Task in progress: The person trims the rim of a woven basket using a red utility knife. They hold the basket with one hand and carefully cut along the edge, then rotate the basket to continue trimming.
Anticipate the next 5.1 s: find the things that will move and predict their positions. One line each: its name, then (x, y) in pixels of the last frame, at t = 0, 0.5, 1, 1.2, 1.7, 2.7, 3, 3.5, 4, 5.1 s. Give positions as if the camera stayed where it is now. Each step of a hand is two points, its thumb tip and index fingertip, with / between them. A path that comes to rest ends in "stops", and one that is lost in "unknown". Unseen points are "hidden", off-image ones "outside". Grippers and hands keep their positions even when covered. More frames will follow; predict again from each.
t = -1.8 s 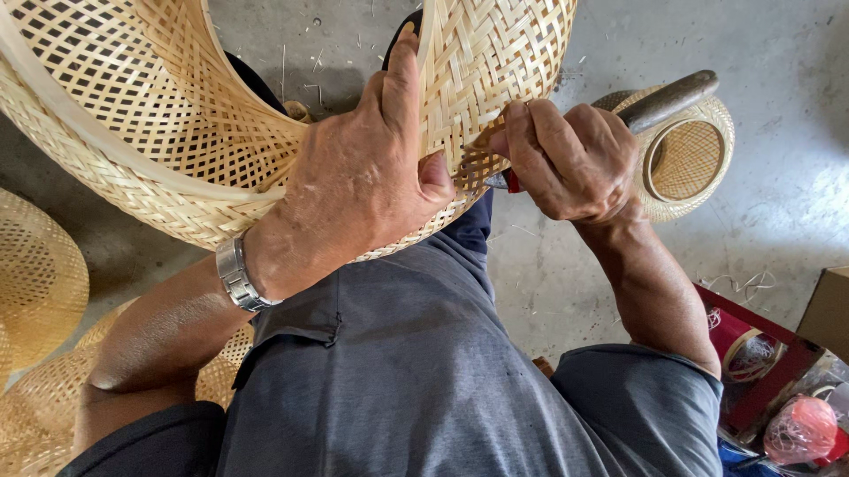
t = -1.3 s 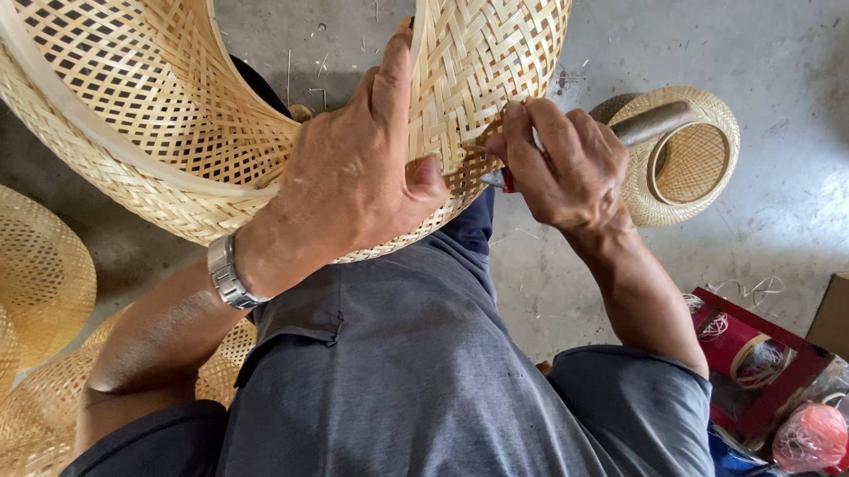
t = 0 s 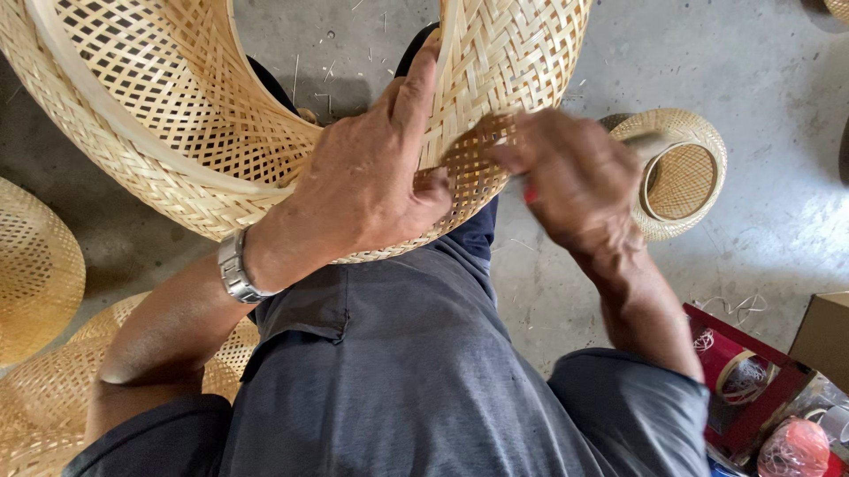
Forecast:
large woven bamboo basket: (285, 99) (285, 98) (282, 97) (283, 95) (293, 94) (295, 89) (297, 88) (292, 89) (293, 82) (308, 47)
red knife with long dark handle: (570, 172) (539, 191) (519, 178) (533, 182) (584, 189) (553, 214) (556, 208) (547, 223) (572, 217) (577, 143)
left hand: (438, 167)/(425, 45) (422, 140)/(435, 40) (424, 136)/(443, 36) (422, 139)/(446, 42) (429, 106)/(452, 95) (435, 102)/(452, 95) (433, 99)/(455, 86) (433, 97)/(455, 89) (434, 99)/(457, 87) outside
right hand: (500, 141)/(531, 135) (469, 188)/(483, 142) (454, 183)/(467, 139) (490, 180)/(493, 115) (467, 175)/(480, 97) (449, 180)/(440, 141) (450, 170)/(459, 108) (449, 159)/(449, 115) (517, 127)/(522, 83) (538, 91)/(589, 17)

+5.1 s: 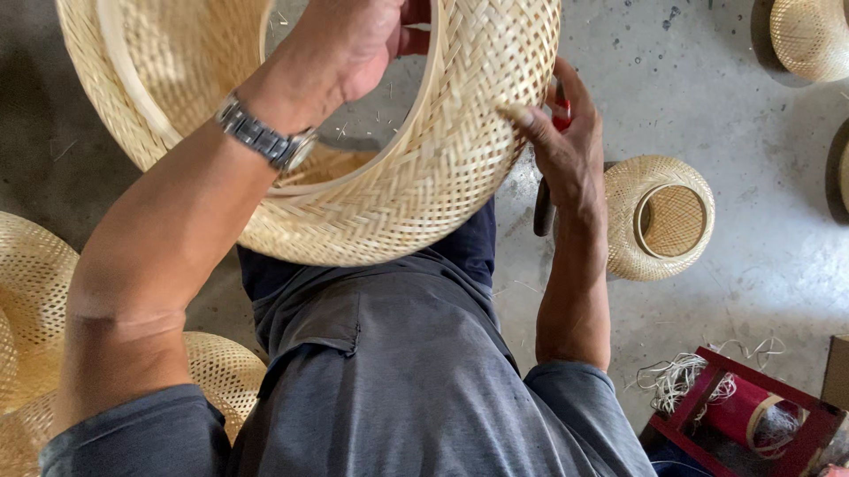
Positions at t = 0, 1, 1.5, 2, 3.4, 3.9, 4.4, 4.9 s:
large woven bamboo basket: (312, 93) (195, 90) (165, 81) (136, 66) (126, 86) (127, 87) (150, 66) (171, 55)
red knife with long dark handle: (552, 159) (431, 136) (451, 182) (421, 153) hidden hidden (468, 109) (473, 81)
left hand: outside (310, 34)/(304, 12) (301, 41)/outside (288, 26)/outside (299, 61)/outside (318, 72)/outside (270, 61)/outside (183, 8)/(240, 8)
right hand: (510, 116)/(550, 55) (373, 143)/(412, 65) (447, 114)/(423, 126) (414, 126)/(404, 105) (383, 102)/(382, 38) (465, 27)/outside (443, 37)/(442, 24) (420, 84)/outside

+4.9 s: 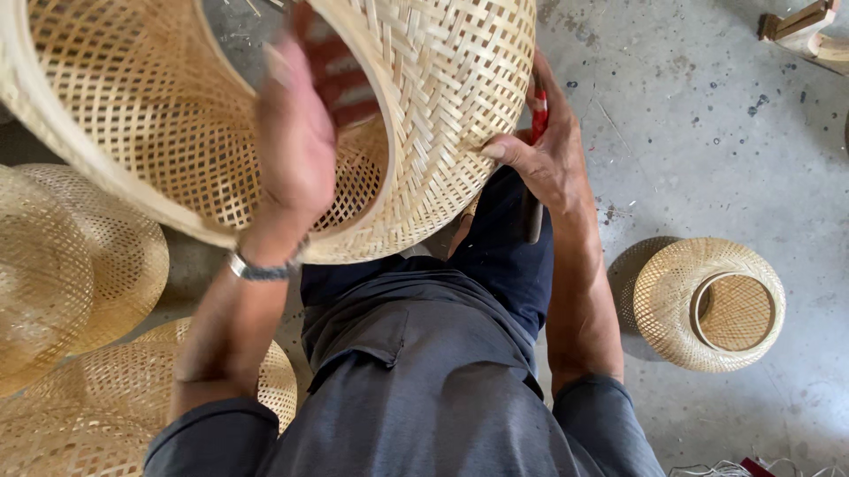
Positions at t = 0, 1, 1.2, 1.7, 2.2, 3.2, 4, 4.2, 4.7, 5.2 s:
large woven bamboo basket: (272, 106) (236, 101) (243, 99) (237, 110) (231, 123) (209, 114) (227, 91) (251, 89) (328, 128) (334, 136)
red knife with long dark handle: (537, 152) (489, 216) (487, 224) (436, 197) (432, 194) (496, 178) (498, 113) (512, 124) (542, 193) (552, 211)
left hand: (291, 76)/(338, 76) (355, 84)/outside (359, 83)/(351, 25) (392, 111)/(373, 58) (402, 112)/(384, 63) (354, 104)/(332, 54) (358, 123)/(352, 83) (376, 121)/(363, 86) (427, 157)/(437, 120) (436, 175)/(448, 128)
right hand: (486, 151)/(527, 49) (504, 155)/(491, 132) (505, 166)/(489, 148) (425, 158)/(462, 86) (420, 148)/(453, 77) (518, 109)/(540, 69) (484, 98)/(509, 43) (493, 114)/(507, 65) (479, 185)/(460, 160) (480, 204)/(463, 177)

